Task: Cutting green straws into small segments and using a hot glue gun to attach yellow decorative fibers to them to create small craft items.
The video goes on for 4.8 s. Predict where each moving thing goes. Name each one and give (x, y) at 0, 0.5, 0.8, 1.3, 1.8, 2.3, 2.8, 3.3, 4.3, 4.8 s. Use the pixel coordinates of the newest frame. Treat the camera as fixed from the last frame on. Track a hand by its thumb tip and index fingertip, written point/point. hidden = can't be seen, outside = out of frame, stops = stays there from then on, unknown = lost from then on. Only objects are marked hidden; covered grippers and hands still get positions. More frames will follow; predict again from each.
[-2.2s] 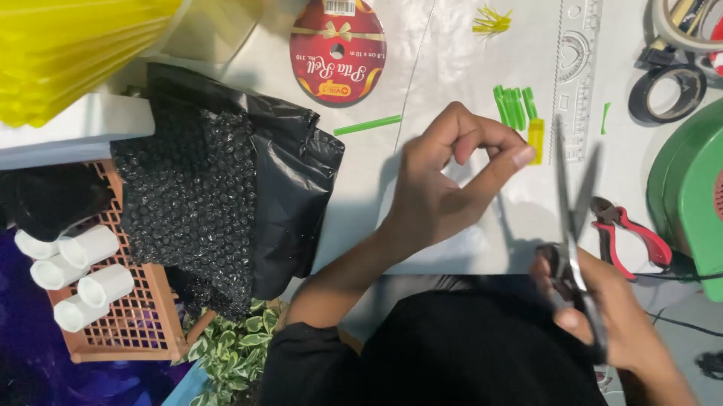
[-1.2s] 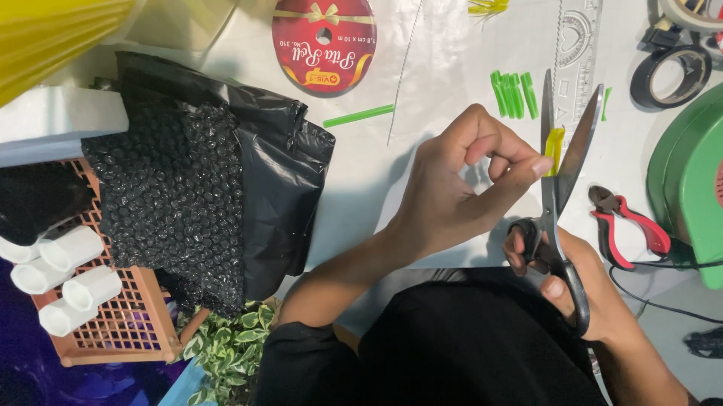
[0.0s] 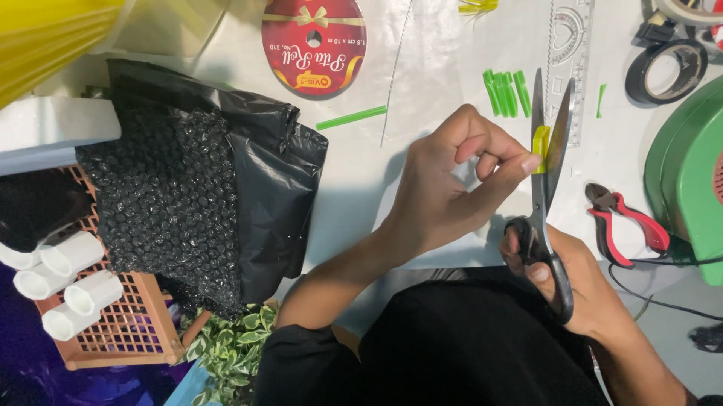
black-handled scissors: (539, 214) (539, 212) (535, 221) (536, 219) (541, 213) (540, 212) (541, 219) (539, 223) (626, 184) (647, 182)
short yellow straw piece: (541, 149) (542, 151) (534, 158) (536, 156) (539, 169) (539, 167) (539, 160) (542, 155) (544, 177) (553, 183)
left hand: (531, 161)/(470, 167) (535, 165)/(530, 146) (523, 157)/(525, 166) (518, 166)/(518, 176) (524, 174)/(516, 192) (524, 170)/(515, 190) (524, 164)/(518, 183) (526, 160)/(522, 176) (529, 187)/(527, 189) (535, 195)/(531, 198)
right hand: (540, 264)/(516, 264) (538, 264)/(516, 262) (532, 266)/(514, 265) (531, 263)/(517, 266) (538, 269)/(516, 266) (536, 266)/(518, 263) (542, 279)/(510, 266) (542, 284)/(513, 269) (535, 210)/(558, 197) (542, 193)/(573, 188)

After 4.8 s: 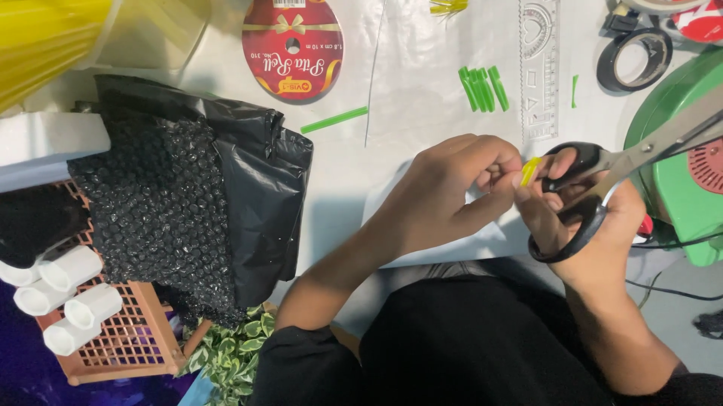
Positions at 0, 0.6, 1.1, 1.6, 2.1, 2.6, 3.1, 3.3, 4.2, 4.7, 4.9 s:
black-handled scissors: (619, 166) (606, 166) (524, 226) (521, 212) (525, 207) (524, 206) (524, 207) (524, 207) (523, 215) (526, 209) (526, 210)
short yellow straw piece: (529, 171) (516, 145) (510, 135) (521, 141) (525, 145) (527, 146) (524, 146) (524, 146) (518, 156) (521, 165) (522, 165)
left hand: (511, 184)/(507, 186) (498, 152)/(507, 158) (497, 148)/(502, 155) (507, 155)/(511, 157) (509, 156)/(515, 161) (510, 156)/(515, 159) (510, 158)/(513, 164) (509, 156)/(510, 165) (505, 155)/(508, 170) (511, 163)/(505, 180) (513, 162)/(506, 179)
right hand: (521, 182)/(551, 176) (518, 198)/(543, 191) (522, 277)/(504, 268) (523, 269)/(497, 261) (522, 263)/(499, 257) (521, 261)/(499, 256) (523, 259)/(498, 256) (522, 257)/(500, 258) (521, 263)/(499, 258) stops

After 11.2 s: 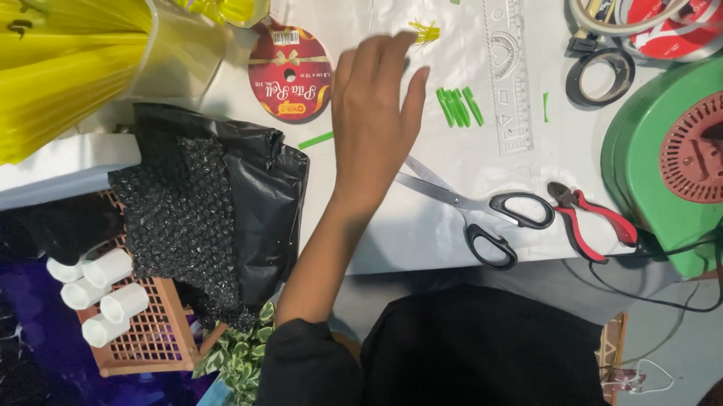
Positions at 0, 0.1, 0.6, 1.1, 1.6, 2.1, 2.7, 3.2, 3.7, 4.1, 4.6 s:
fringed yellow straw piece: (425, 33) (425, 33) (426, 46) (490, 185) (496, 211) (508, 334) (517, 265) (501, 206) (500, 193) (454, 154) (436, 109)
black hot glue gun: hidden hidden hidden (693, 240) (633, 198) (616, 361) (651, 293) (635, 188) (631, 160) (628, 151) (596, 139)
left hand: (420, 68)/(412, 39) (433, 48)/(418, 10) (426, 52)/(430, 49) (495, 197)/(500, 188) (491, 221)/(495, 205) (455, 299)/(490, 245) (485, 269)/(494, 229) (506, 224)/(511, 197) (486, 196)/(490, 195) (447, 159)/(453, 153) (424, 120)/(432, 114)

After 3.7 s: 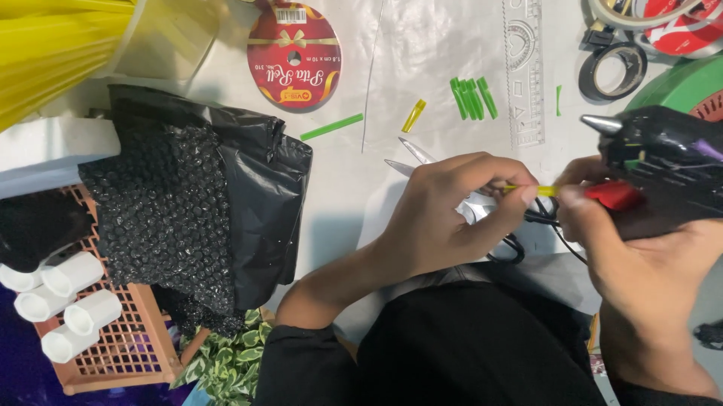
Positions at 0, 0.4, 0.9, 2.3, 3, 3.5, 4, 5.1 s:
fringed yellow straw piece: (533, 191) (490, 149) (467, 101) (445, 64) (476, 99) (524, 134) (523, 131) (535, 132)
black hot glue gun: (667, 158) (652, 149) (626, 136) (586, 72) (635, 109) (627, 54) (620, 50) (617, 49)
left hand: (529, 194)/(529, 194) (483, 155)/(488, 149) (454, 113)/(460, 107) (439, 70)/(445, 65) (474, 109)/(485, 101) (502, 133)/(514, 122) (500, 131)/(521, 122) (511, 143)/(514, 134)
right hand: (571, 188)/(596, 171) (658, 223)/(641, 182) (603, 194)/(597, 187) (599, 110)/(555, 125) (582, 124)/(613, 93) (552, 131)/(581, 112) (550, 132)/(584, 94) (556, 129)/(578, 98)

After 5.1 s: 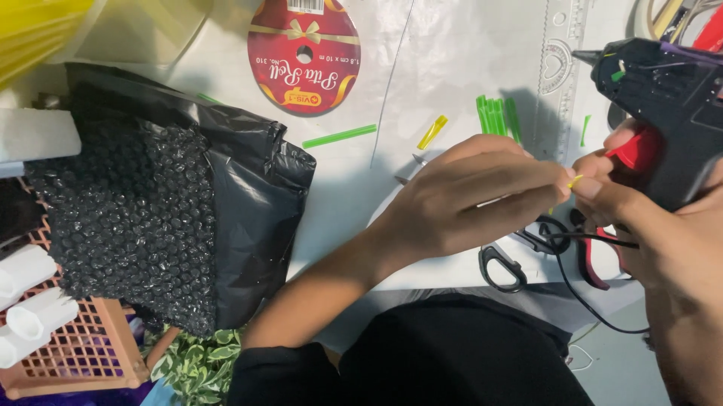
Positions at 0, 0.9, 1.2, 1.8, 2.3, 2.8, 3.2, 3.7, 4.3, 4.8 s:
fringed yellow straw piece: (572, 182) (548, 148) (548, 147) (544, 144) stops
black hot glue gun: (672, 101) (666, 195) (658, 194) (653, 177) (648, 176) (647, 174) stops
left hand: (545, 190)/(560, 190) (531, 159)/(539, 159) (530, 161)/(540, 160) (523, 156)/(536, 160) (523, 158)/(532, 163) stops
right hand: (590, 177)/(616, 146) (636, 239)/(607, 227) (632, 235)/(602, 234) (636, 230)/(609, 238) (637, 230)/(613, 241) (641, 227)/(619, 245) (642, 224)/(629, 251) (637, 226)/(630, 251) (634, 225)/(631, 252) (631, 222)/(632, 252)

